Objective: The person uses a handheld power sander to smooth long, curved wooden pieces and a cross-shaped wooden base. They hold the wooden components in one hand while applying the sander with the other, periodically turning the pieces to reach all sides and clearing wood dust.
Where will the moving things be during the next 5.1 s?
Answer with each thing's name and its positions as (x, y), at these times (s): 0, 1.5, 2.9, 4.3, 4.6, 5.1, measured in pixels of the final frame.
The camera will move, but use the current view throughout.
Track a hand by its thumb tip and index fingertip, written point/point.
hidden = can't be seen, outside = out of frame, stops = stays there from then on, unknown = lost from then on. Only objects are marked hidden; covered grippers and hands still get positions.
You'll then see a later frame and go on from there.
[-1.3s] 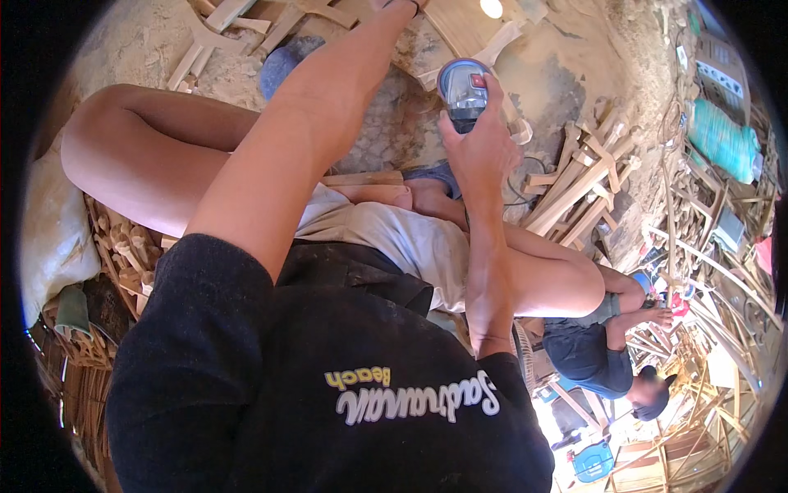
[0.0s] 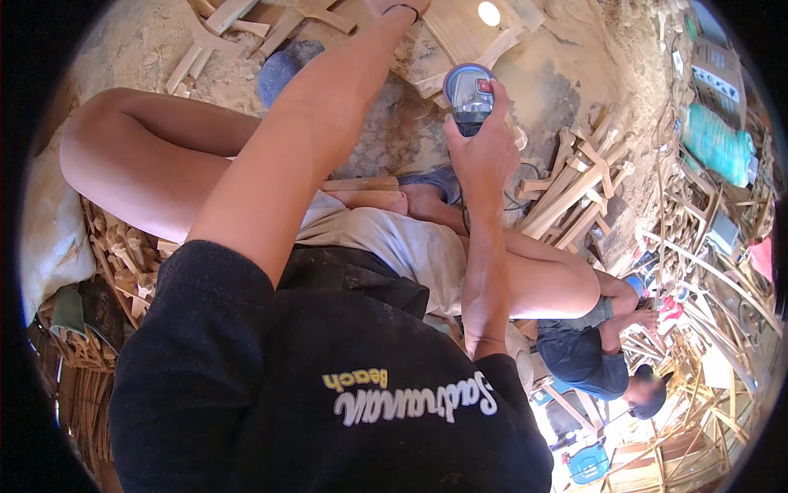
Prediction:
blue and silver angle grinder sander: (472, 120) (483, 115) (487, 121) (564, 210) (560, 192) (526, 139)
wooden sword with crossguard: (433, 27) (437, 24) (442, 14) (511, 26) (474, 12) (437, 27)
left hand: outside outside outside (449, 53)/(421, 10) (367, 73)/(338, 59) (352, 72)/(340, 58)
right hand: (454, 118)/(496, 83) (465, 114)/(506, 81) (467, 123)/(512, 91) (579, 185)/(602, 205) (572, 165)/(603, 177) (514, 107)/(575, 91)

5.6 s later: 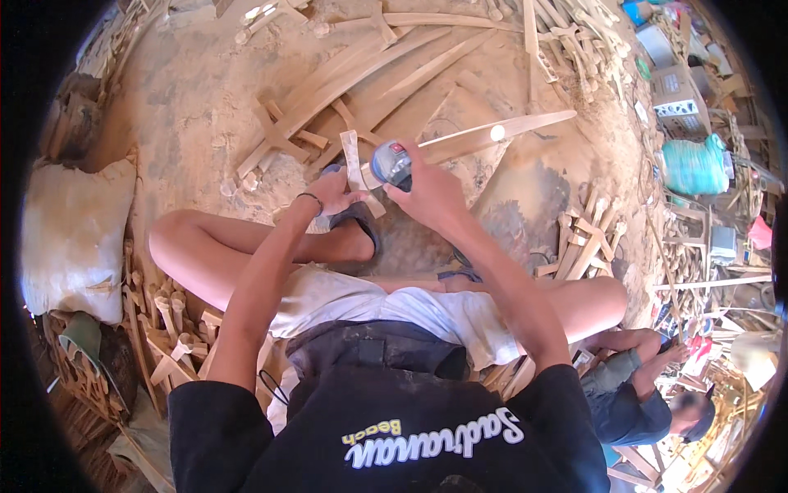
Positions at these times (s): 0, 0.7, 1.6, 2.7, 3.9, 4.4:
blue and silver angle grinder sander: (406, 182) (393, 179) (522, 155) (483, 163) (497, 152) (559, 156)
wooden sword with crossguard: (446, 147) (439, 150) (432, 148) (406, 164) (391, 159) (399, 158)
left hand: (367, 193)/(348, 173) (367, 193)/(347, 178) (361, 191)/(352, 177) (340, 210)/(326, 201) (284, 219)/(264, 220) (284, 214)/(267, 215)
right hand: (390, 185)/(405, 141) (382, 186)/(392, 142) (499, 131)/(523, 109) (465, 159)/(477, 126) (482, 150)/(491, 121) (545, 132)/(563, 116)

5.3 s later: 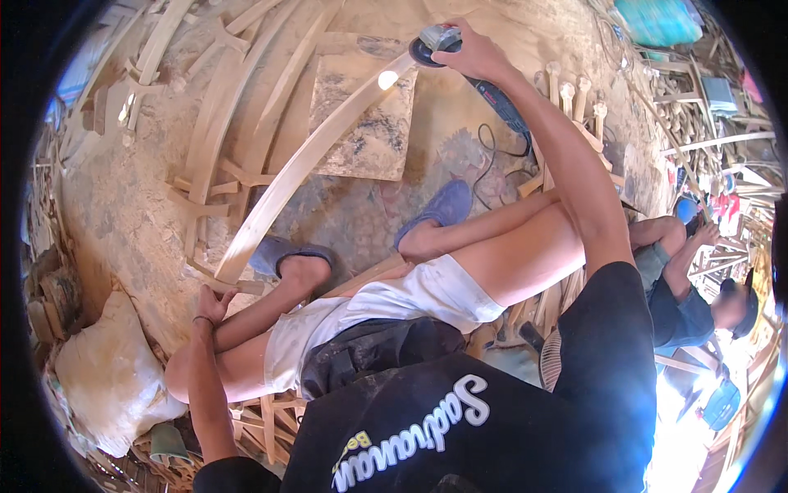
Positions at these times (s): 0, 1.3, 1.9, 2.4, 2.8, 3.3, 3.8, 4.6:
blue and silver angle grinder sander: (472, 74) (497, 77) (282, 240) (265, 258) (292, 225) (372, 134) (442, 91) (395, 130)
wooden sword with crossguard: (308, 155) (301, 152) (292, 155) (293, 160) (297, 152) (299, 154) (299, 152) (282, 167)
left hand: (236, 285)/(224, 290) (226, 277)/(218, 279) (223, 236)/(230, 247) (231, 234)/(228, 228) (230, 234)/(231, 238) (223, 231)/(235, 249) (217, 242)/(220, 253) (186, 259)/(195, 281)
right hand: (434, 54)/(445, 23) (469, 44)/(476, 46) (282, 251)/(248, 203) (267, 266)/(228, 229) (295, 238)/(262, 197) (355, 145)/(346, 98) (404, 83)/(417, 40) (376, 141)/(374, 94)

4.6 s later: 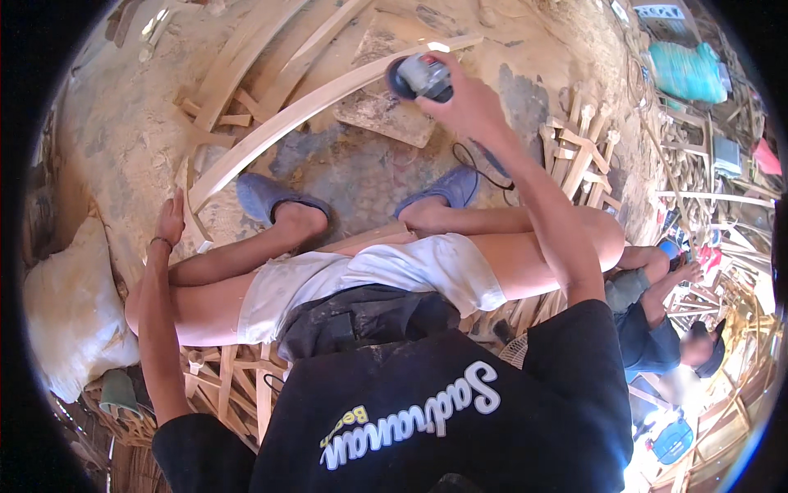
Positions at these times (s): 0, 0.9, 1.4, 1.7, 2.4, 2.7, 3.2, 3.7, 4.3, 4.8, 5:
blue and silver angle grinder sander: (443, 96) (446, 91) (524, 84) (536, 79) (551, 94) (441, 82) (260, 157) (250, 166) (327, 109) (447, 54) (493, 51)
wooden sword with crossguard: (302, 111) (309, 104) (312, 105) (319, 102) (328, 92) (312, 100) (322, 94) (321, 96) (294, 123) (310, 108) (321, 101)
left hand: (178, 184)/(180, 212) (179, 182)/(177, 199) (176, 177)/(179, 204) (174, 177)/(174, 201) (202, 154)/(215, 176) (234, 176)/(235, 192) (249, 191)/(241, 173) (247, 192)/(238, 181) (245, 195)/(233, 186) (243, 197)/(229, 195) (248, 201)/(228, 200)
right hand: (422, 101)/(432, 58) (429, 95)/(439, 53) (503, 68)/(520, 42) (513, 52)/(530, 35) (533, 65)/(560, 47) (409, 68)/(435, 12) (252, 176)/(238, 118) (243, 179)/(225, 126) (310, 123)/(301, 70) (412, 50)/(420, 11) (453, 28)/outside

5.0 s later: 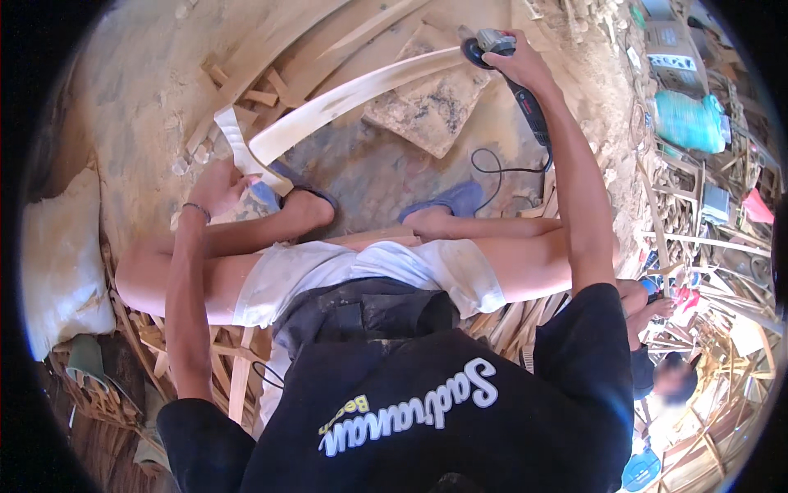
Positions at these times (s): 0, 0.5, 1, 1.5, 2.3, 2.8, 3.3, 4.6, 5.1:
blue and silver angle grinder sander: (513, 80) (412, 100) (425, 99) (516, 96) (502, 99) (544, 117) (532, 110) (281, 176) (347, 147)
wooden sword with crossguard: (345, 99) (308, 113) (306, 114) (313, 112) (323, 104) (332, 103) (317, 107) (337, 111) (311, 125)
left hand: (256, 184)/(234, 181) (216, 188)/(198, 189) (208, 199)/(196, 200) (214, 194)/(206, 195) (211, 191)/(201, 192) (216, 190)/(207, 190) (193, 160)/(204, 171) (237, 148)/(233, 156) (231, 147)/(227, 163)
right hand: (483, 53)/(501, 28) (385, 105)/(399, 59) (406, 102)/(415, 61) (496, 74)/(513, 50) (482, 79)/(499, 54) (531, 75)/(539, 69) (520, 73)/(543, 63) (278, 188)/(259, 138) (338, 158)/(332, 105)

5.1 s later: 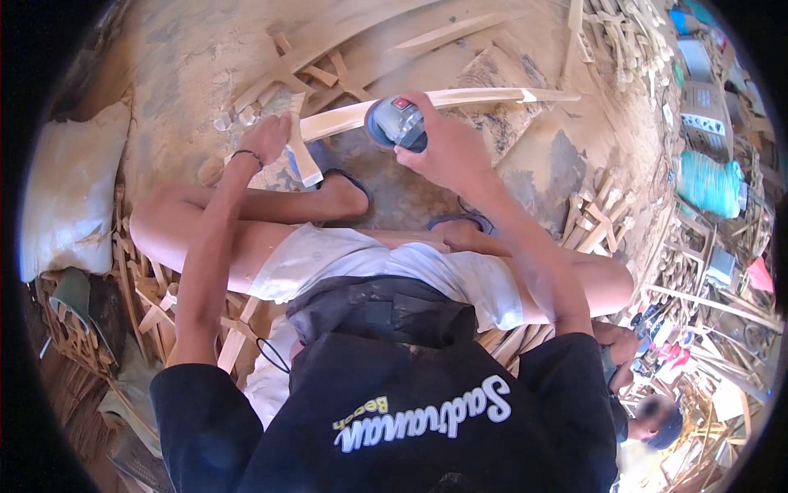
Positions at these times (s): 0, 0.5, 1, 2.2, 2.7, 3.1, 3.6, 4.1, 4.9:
blue and silver angle grinder sander: (415, 141) (526, 130) (583, 143) (575, 143) (585, 139) (594, 155) (590, 179) (573, 183) (525, 160)
wooden sword with crossguard: (369, 113) (396, 107) (402, 106) (373, 104) (370, 102) (389, 102) (389, 88) (401, 106) (405, 116)
left hand: (287, 112)/(276, 128) (287, 119)/(275, 125) (287, 111)/(271, 131) (241, 114)/(232, 131) (230, 120)/(222, 123) (245, 116)/(234, 127) (292, 136)/(290, 96) (337, 135)/(340, 118) (315, 147)/(332, 132)
right hand: (403, 149)/(409, 97) (508, 127)/(528, 95) (572, 116)/(595, 104) (561, 124)/(581, 108) (578, 112)/(596, 103) (590, 122)/(609, 119) (593, 147)/(615, 154) (565, 159)/(602, 154) (512, 155)/(542, 126)

